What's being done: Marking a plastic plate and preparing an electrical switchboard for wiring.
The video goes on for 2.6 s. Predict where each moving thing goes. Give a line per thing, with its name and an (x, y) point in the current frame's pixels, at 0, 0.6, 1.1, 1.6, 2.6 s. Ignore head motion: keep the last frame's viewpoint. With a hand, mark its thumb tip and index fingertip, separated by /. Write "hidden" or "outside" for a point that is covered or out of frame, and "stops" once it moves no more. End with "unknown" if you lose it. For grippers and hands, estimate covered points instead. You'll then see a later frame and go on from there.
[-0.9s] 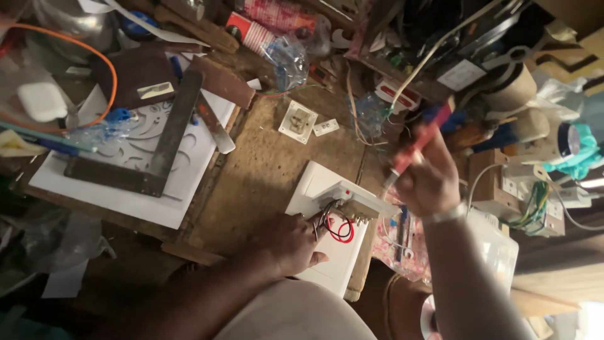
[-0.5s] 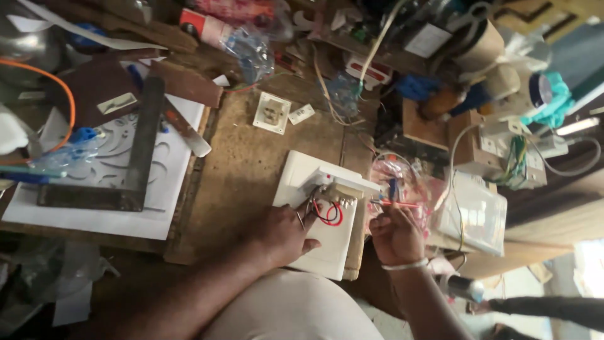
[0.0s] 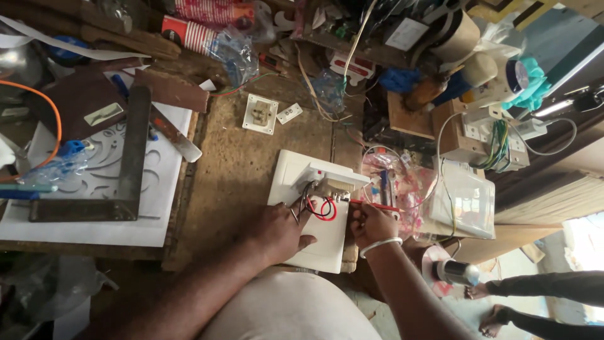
red pencil-like marking tool: (372, 204) (371, 204) (371, 204) (333, 193) (247, 165)
left hand: (312, 241)/(304, 206) (312, 241)/(305, 205) (311, 241)/(302, 209) (311, 240)/(302, 206) (320, 232)/(297, 220)
right hand: (365, 203)/(365, 204) (363, 203)/(361, 205) (359, 203)/(360, 204) (383, 162)/(383, 159) (261, 167)/(242, 162)

